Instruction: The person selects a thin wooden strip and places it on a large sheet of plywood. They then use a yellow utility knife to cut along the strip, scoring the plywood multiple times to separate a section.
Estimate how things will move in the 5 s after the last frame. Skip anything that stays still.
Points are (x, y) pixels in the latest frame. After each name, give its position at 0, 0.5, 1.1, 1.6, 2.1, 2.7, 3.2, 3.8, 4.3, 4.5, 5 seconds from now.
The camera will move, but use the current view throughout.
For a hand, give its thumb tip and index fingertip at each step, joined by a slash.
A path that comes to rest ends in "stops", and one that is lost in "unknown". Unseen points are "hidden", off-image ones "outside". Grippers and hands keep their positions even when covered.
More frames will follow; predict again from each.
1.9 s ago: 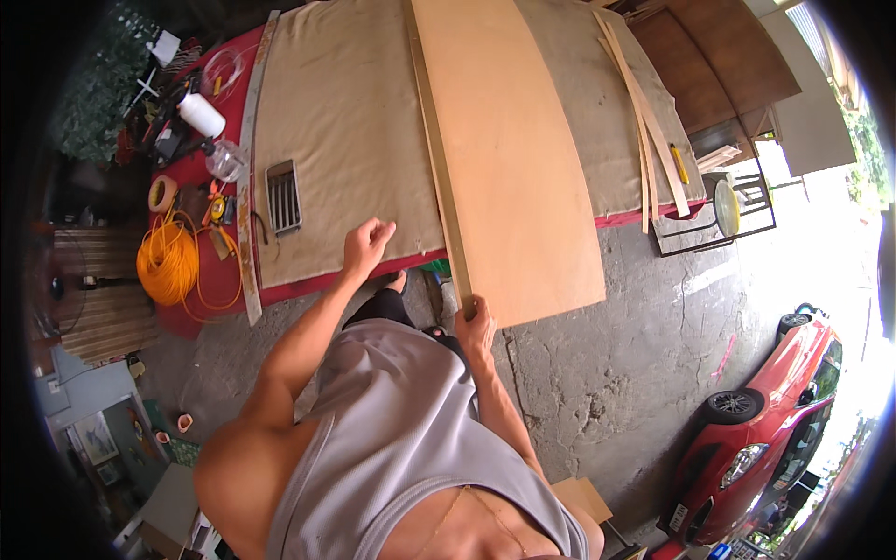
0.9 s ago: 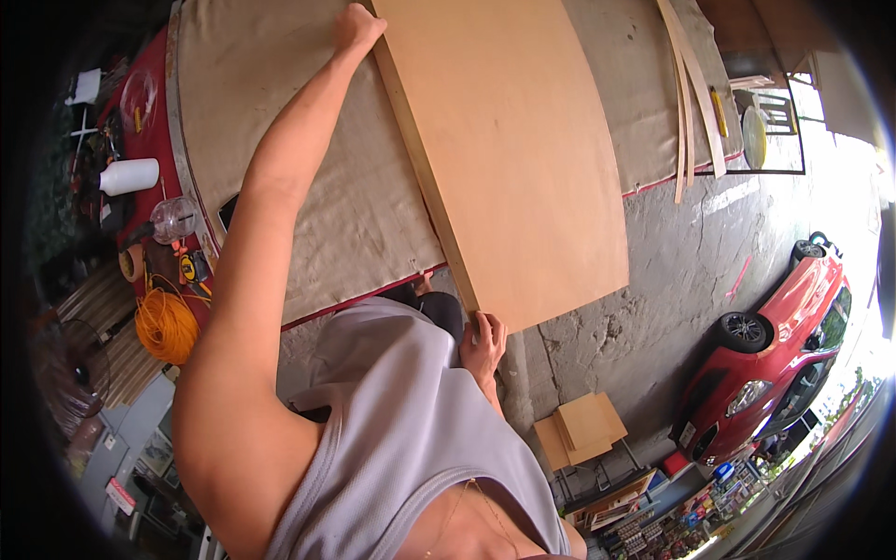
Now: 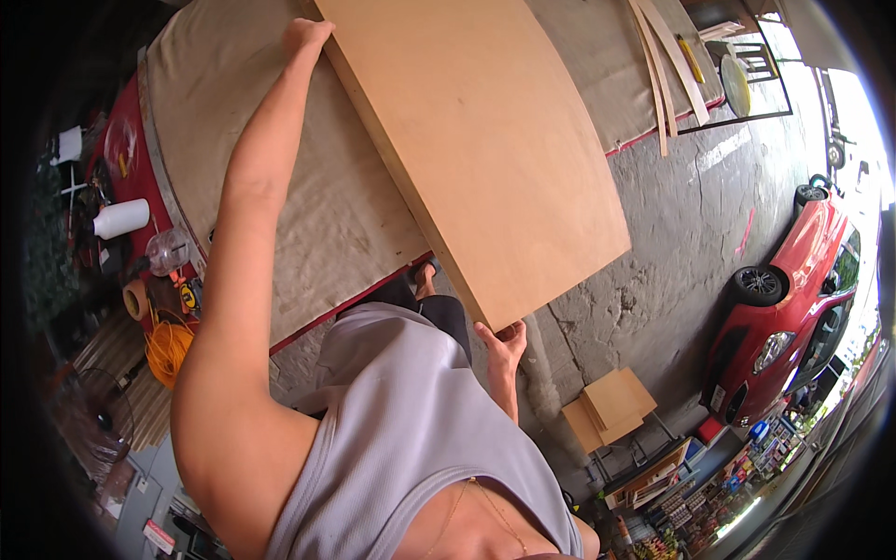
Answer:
long dark straightedge strip: (381, 140) (390, 143) (387, 157) (381, 147) (377, 146) (376, 156) (377, 147) stops
yellow utility knife: (690, 60) (690, 60) (690, 60) (690, 60) (690, 60) (690, 60) (690, 60) (694, 59) (499, 50) (403, 17) outside
left hand: (330, 27)/(316, 34) (329, 29)/(328, 30) (326, 54)/(306, 65) (327, 52)/(312, 62) (318, 53)/(303, 66) (336, 138)/(313, 81) (343, 141)/(316, 87) (344, 143)/(317, 90) (353, 139)/(319, 83) (363, 141)/(331, 84) (365, 128)/(347, 87)
right hand: (478, 323)/(504, 313) (503, 334)/(525, 325) (522, 351)/(548, 332) (523, 347)/(527, 337) (519, 346)/(524, 336) (677, 156)/(676, 152) (702, 85)/(711, 87) (702, 70)/(681, 72) (509, 56)/(489, 60) (400, 13)/(393, 24) outside

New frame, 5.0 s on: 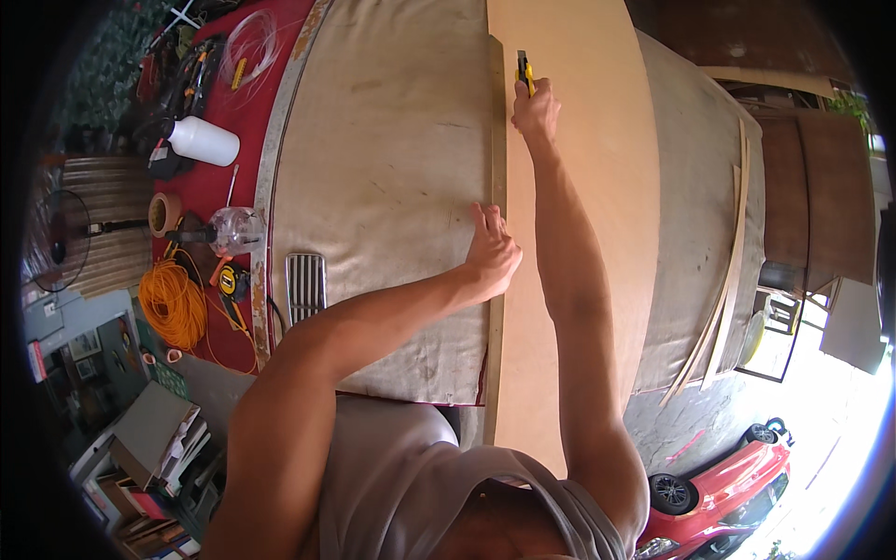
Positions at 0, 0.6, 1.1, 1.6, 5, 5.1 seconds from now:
yellow utility knife: (526, 78) (514, 66) (515, 99) (516, 181) (506, 495) (515, 463)
left hand: (487, 273)/(497, 224) (494, 273)/(496, 251) (485, 277)/(492, 243) (484, 282)/(491, 220) unknown
right hand: (520, 86)/(534, 83) (513, 70)/(519, 53) (509, 96)/(514, 81) (515, 184)/(517, 163) (500, 503)/(515, 490) (507, 472)/(524, 458)

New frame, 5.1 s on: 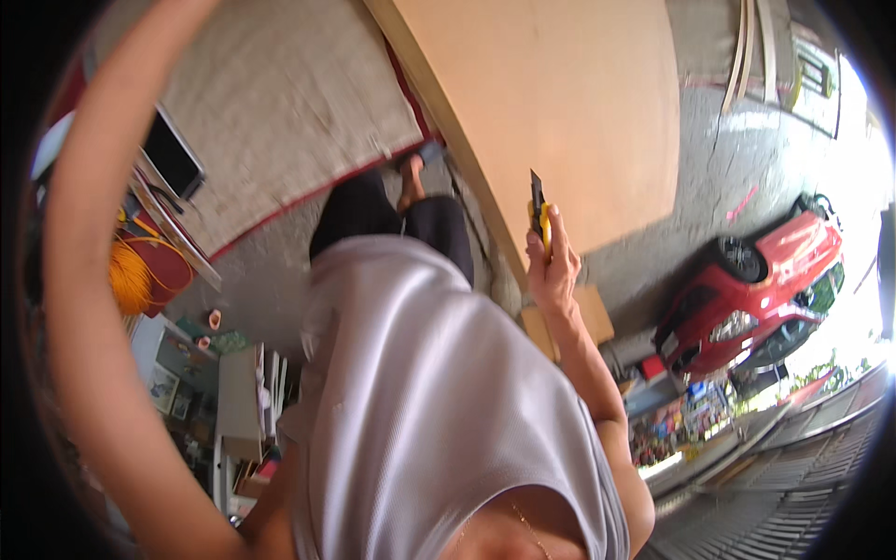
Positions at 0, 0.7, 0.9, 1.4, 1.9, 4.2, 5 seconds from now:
yellow utility knife: (540, 217) hidden hidden hidden hidden (483, 146) (484, 144)

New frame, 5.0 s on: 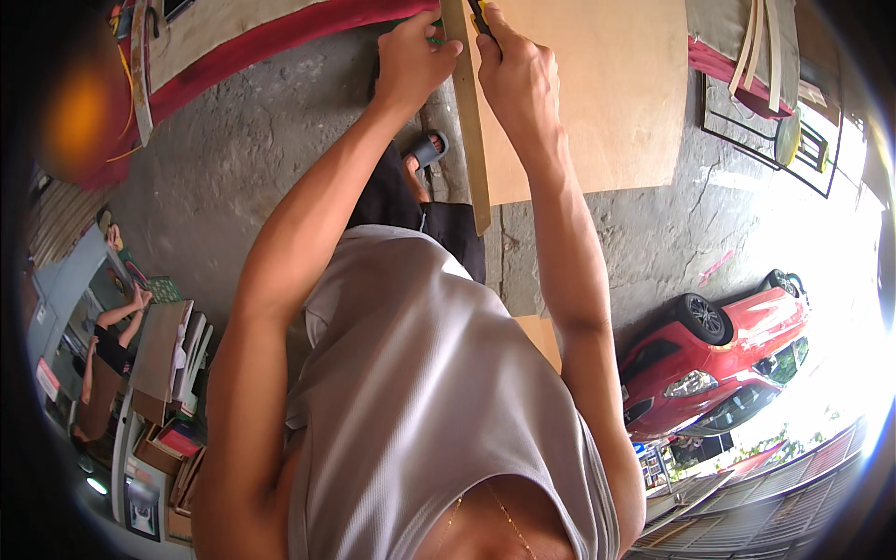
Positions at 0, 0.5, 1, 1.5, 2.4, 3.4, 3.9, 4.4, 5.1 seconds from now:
large plywood sheet: (588, 35) (588, 35) (588, 35) (588, 35) outside outside stops
long dark straightedge strip: (462, 70) (462, 70) (462, 70) outside outside outside hidden hidden hidden
yellow utility knife: (480, 17) (481, 56) (491, 154) (554, 241) (553, 227) outside outside stops
left hand: (457, 42)/(439, 8) (458, 39)/(455, 13) (458, 39)/(438, 12) (453, 42)/(448, 9) outside unknown
right hand: (484, 34)/(492, 9) (486, 80)/(493, 52) (497, 189)/(503, 156) (531, 241)/(542, 234) (543, 195)/(554, 204) (547, 3)/(570, 25) (426, 48)/(449, 19) (429, 53)/(445, 23) (430, 54)/(443, 32)

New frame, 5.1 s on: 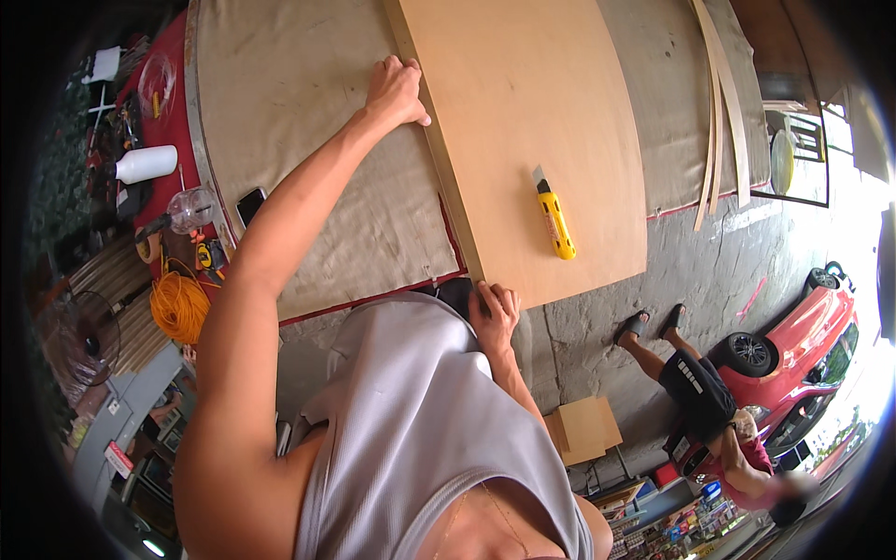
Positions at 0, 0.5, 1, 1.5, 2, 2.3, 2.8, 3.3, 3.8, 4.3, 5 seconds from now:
long dark straightedge strip: (430, 119) (431, 130) (424, 111) (460, 191) stops
yellow utility knife: (554, 216) (554, 216) (562, 191) outside outside outside (435, 82) (461, 172) (480, 238) (493, 286) (524, 396)
left hand: (420, 124)/(410, 68) (423, 122)/(411, 64) (420, 122)/(410, 87) (426, 132)/(415, 90) (425, 129)/(417, 92) (425, 128)/(418, 90) (424, 124)/(417, 82) (420, 124)/(406, 75) (418, 121)/(401, 72) stops
right hand: (475, 295)/(481, 283) (479, 297)/(484, 284) (549, 222)/(572, 194) outside outside (421, 13)/outside (453, 107)/(443, 82) (480, 213)/(472, 179) (496, 284)/(489, 244) (508, 334)/(500, 292) (529, 417)/(526, 389)

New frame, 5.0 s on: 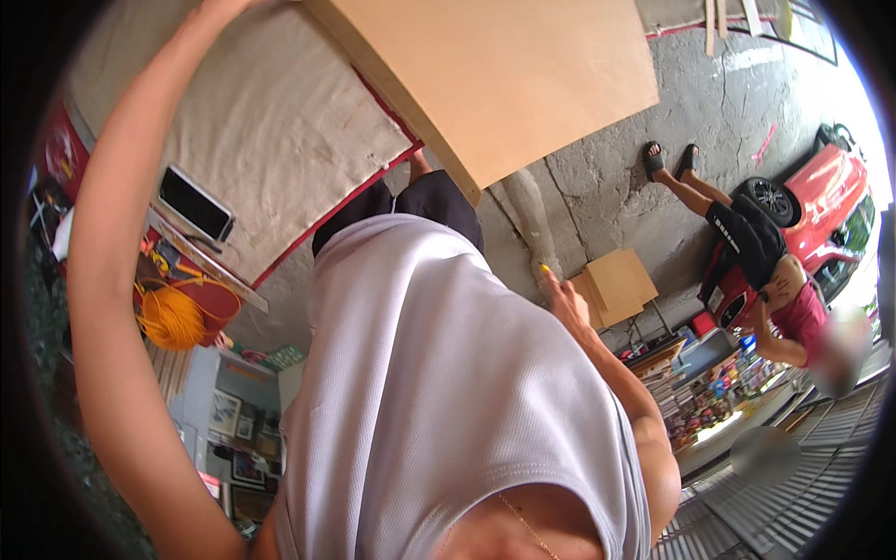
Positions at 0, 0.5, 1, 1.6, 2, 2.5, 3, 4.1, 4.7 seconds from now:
long dark straightedge strip: (367, 59) (367, 59) (367, 59) outside outside outside stops
yellow utility knife: (546, 272) (535, 242) (498, 201) (527, 142) (641, 79) outside outside outside outside
left hand: (289, 0)/outside outside outside outside outside outside unknown
right hand: (558, 294)/(546, 261) (515, 258)/(540, 250) (476, 203)/(491, 204) (500, 166)/(512, 166) (610, 88)/(621, 90) outside outside outside outside

